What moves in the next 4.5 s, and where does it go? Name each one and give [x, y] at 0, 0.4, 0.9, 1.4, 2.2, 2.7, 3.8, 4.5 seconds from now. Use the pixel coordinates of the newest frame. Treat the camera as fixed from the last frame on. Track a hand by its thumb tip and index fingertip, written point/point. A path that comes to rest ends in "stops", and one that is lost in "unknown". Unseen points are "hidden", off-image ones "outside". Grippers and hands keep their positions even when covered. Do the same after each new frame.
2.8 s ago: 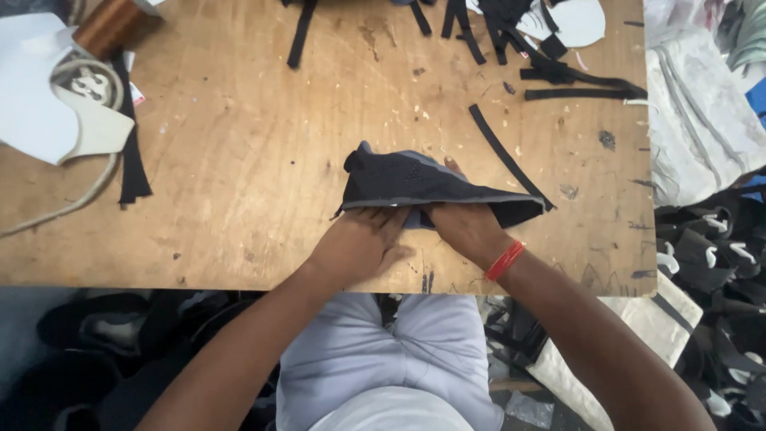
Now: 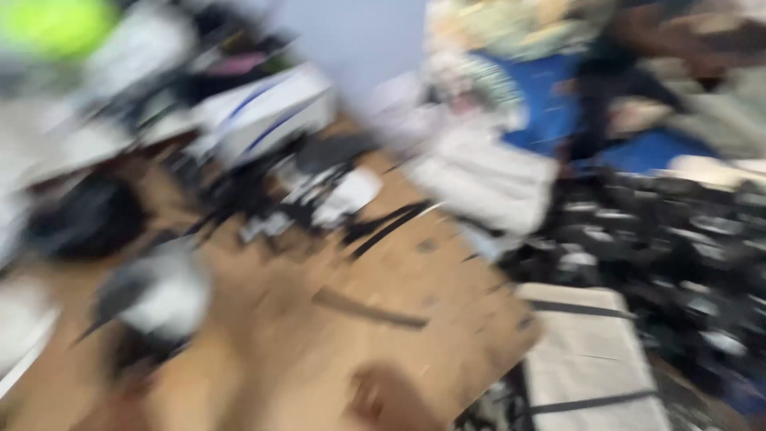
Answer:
black and grey shoe upper: hidden outside outside [257, 410] [264, 364] [281, 373] [278, 347] [299, 374]
right hand: [412, 365]/[411, 342] outside/[323, 422] outside [304, 404]/[303, 391] [302, 381]/[280, 365] [299, 394]/[289, 369] [298, 374]/[306, 363] [316, 391]/[310, 394]

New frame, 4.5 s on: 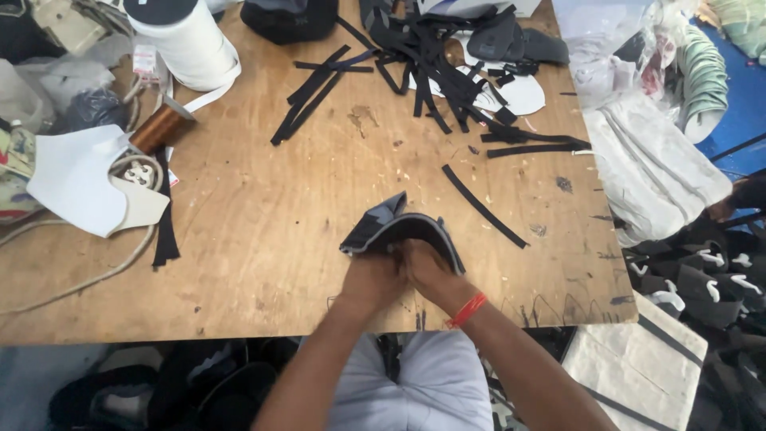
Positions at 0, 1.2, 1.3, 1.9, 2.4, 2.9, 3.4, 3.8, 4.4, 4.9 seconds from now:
black and grey shoe upper: [401, 233] [395, 236] [388, 234] [391, 219] [403, 256] [401, 236] [411, 240] [364, 214] [350, 247] [353, 247]
left hand: [402, 261]/[398, 251] [380, 285]/[384, 268] [381, 280]/[384, 260] [388, 246]/[389, 233] [393, 284]/[396, 253] [376, 288]/[383, 268] [391, 294]/[398, 276] [383, 236]/[387, 218] [358, 247]/[364, 220] [384, 226]/[380, 210]
right hand: [403, 255]/[395, 255] [414, 266]/[401, 236] [415, 263]/[394, 236] [415, 265]/[401, 238] [412, 275]/[394, 240] [405, 244]/[398, 235] [408, 246]/[405, 230] [383, 258]/[384, 236] [384, 253]/[378, 237] [392, 257]/[384, 247]

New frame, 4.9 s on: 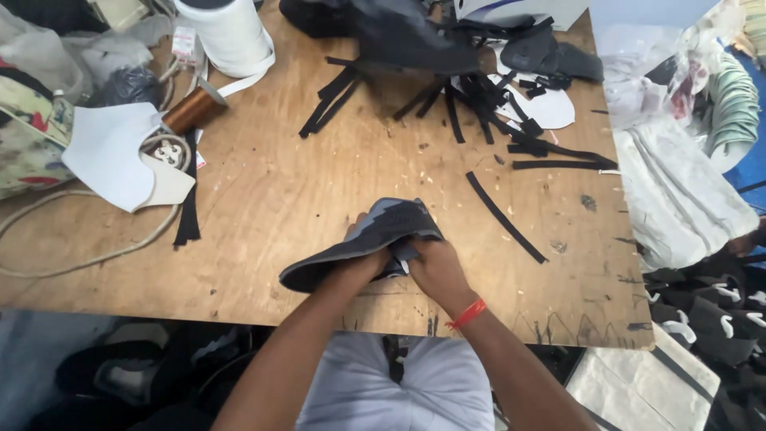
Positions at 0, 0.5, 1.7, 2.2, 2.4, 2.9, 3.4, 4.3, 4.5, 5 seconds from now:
black and grey shoe upper: [369, 239] [385, 229] [377, 241] [372, 243] [367, 250] [387, 242] [418, 231] [418, 231] stops
left hand: [402, 222]/[399, 205] [413, 224]/[408, 210] [391, 279]/[383, 238] [394, 301]/[390, 278] [409, 299]/[413, 268] [387, 255]/[376, 224] [380, 248]/[376, 237] [385, 257]/[377, 249] [383, 263]/[381, 246] [396, 256]/[389, 249]
right hand: [408, 254]/[401, 243] [413, 251]/[410, 242] [401, 283]/[396, 253] [395, 281]/[387, 264] [404, 249]/[402, 217] [389, 320]/[380, 308] [395, 255]/[392, 231] [406, 232]/[403, 217] [404, 228]/[404, 216] [411, 232]/[407, 212]

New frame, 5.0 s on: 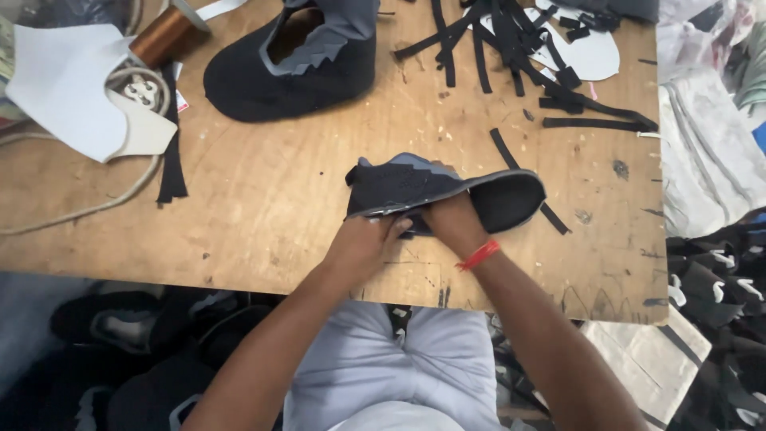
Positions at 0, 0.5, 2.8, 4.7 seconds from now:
left hand: [409, 226]/[401, 217] [413, 244]/[404, 212] unknown
right hand: [426, 199]/[422, 177] [445, 220]/[434, 203] [474, 250]/[469, 244] [472, 255]/[468, 249]

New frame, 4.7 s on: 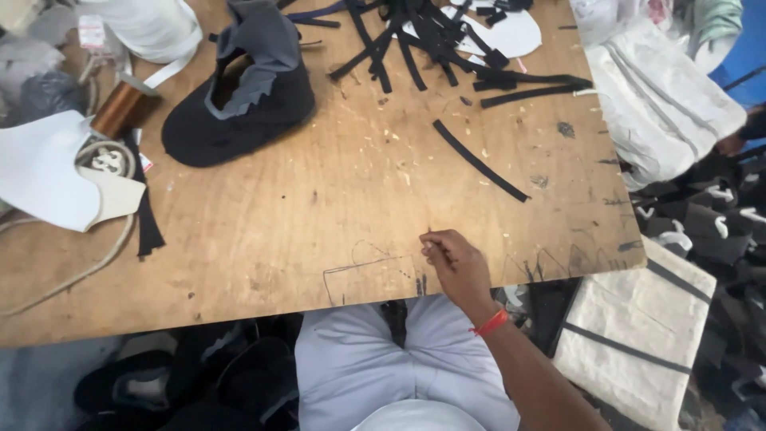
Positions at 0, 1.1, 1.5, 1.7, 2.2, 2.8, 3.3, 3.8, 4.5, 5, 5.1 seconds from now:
black and grey shoe upper: [242, 98] [242, 98] [239, 67] [276, 107] [377, 281] [388, 279] [402, 264] [358, 179] [349, 168] [367, 182] [362, 176]
right hand: [431, 243]/[426, 238] [425, 233]/[424, 226] [424, 217]/[421, 218] [417, 223]/[425, 216] [424, 246]/[405, 216] [446, 222]/[426, 185] [446, 212]/[423, 176] [412, 185]/[406, 173] [373, 197]/[365, 167] [379, 199]/[384, 189] [376, 188]/[377, 193]

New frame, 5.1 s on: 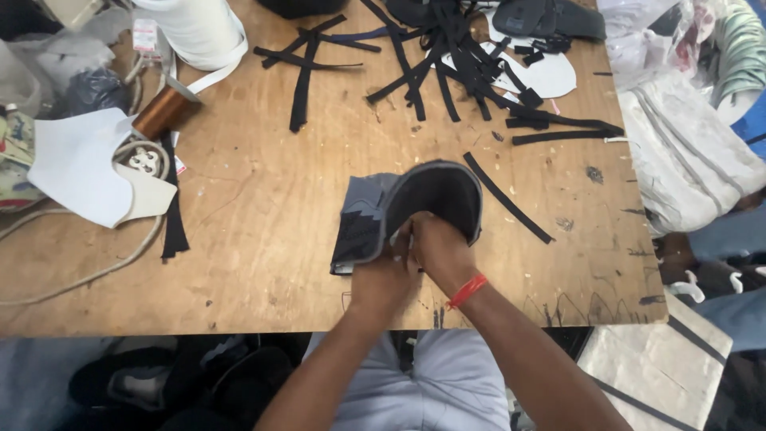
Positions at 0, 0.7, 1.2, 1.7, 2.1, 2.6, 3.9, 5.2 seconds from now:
black and grey shoe upper: [405, 213] [422, 184] [417, 219] [421, 224] [435, 225] [398, 206] [412, 201] [425, 261]
left hand: [410, 256]/[405, 228] [410, 253]/[402, 225] [421, 239]/[419, 218] [428, 262]/[423, 221] [420, 246]/[424, 232] [396, 249]/[392, 223] [390, 235]/[396, 218] [426, 290]/[438, 274]
right hand: [416, 225]/[415, 228] [407, 213]/[413, 208] [419, 237]/[418, 235] [425, 237]/[417, 218] [418, 245]/[416, 236] [429, 258]/[425, 230] [418, 253]/[411, 224] [403, 246]/[394, 225]

